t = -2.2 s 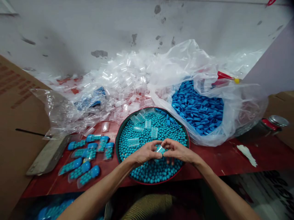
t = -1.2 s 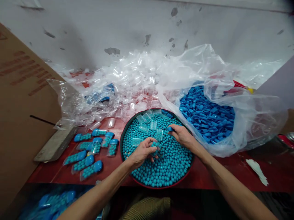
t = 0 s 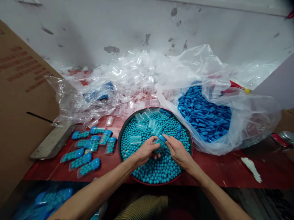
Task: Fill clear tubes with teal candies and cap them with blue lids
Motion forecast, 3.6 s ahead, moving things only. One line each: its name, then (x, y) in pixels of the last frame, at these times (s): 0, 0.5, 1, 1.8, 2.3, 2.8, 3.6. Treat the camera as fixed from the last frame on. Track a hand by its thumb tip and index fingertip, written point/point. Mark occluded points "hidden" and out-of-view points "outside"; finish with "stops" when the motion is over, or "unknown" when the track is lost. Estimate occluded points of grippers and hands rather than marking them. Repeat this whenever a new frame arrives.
clear candy tube: (158, 147) (158, 149) (156, 149) (158, 153) (159, 154) (114, 150) hidden
blue tube lid: (162, 139) (160, 142) (158, 143) (157, 144) (159, 144) (120, 143) hidden
left hand: (163, 144)/(161, 140) (163, 147)/(161, 137) (160, 145)/(160, 138) (160, 146)/(161, 139) (161, 146)/(160, 140) (121, 145)/(123, 139) (92, 137)/(91, 131)
right hand: (168, 141)/(162, 135) (167, 144)/(162, 144) (167, 149)/(162, 144) (155, 160)/(157, 138) (155, 162)/(159, 138) (158, 160)/(157, 142) (108, 148)/(98, 138)

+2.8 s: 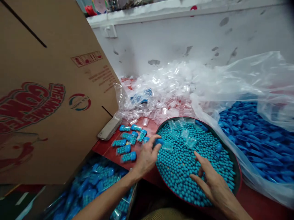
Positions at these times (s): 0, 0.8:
left hand: (160, 145)/(162, 139) (134, 130)/(133, 125)
right hand: (194, 173)/(195, 153) (145, 143)/(139, 133)

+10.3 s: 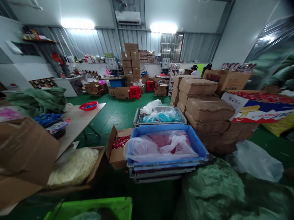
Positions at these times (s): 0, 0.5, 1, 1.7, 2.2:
small red wrapper: hidden hidden (157, 114) (155, 118) (156, 123)

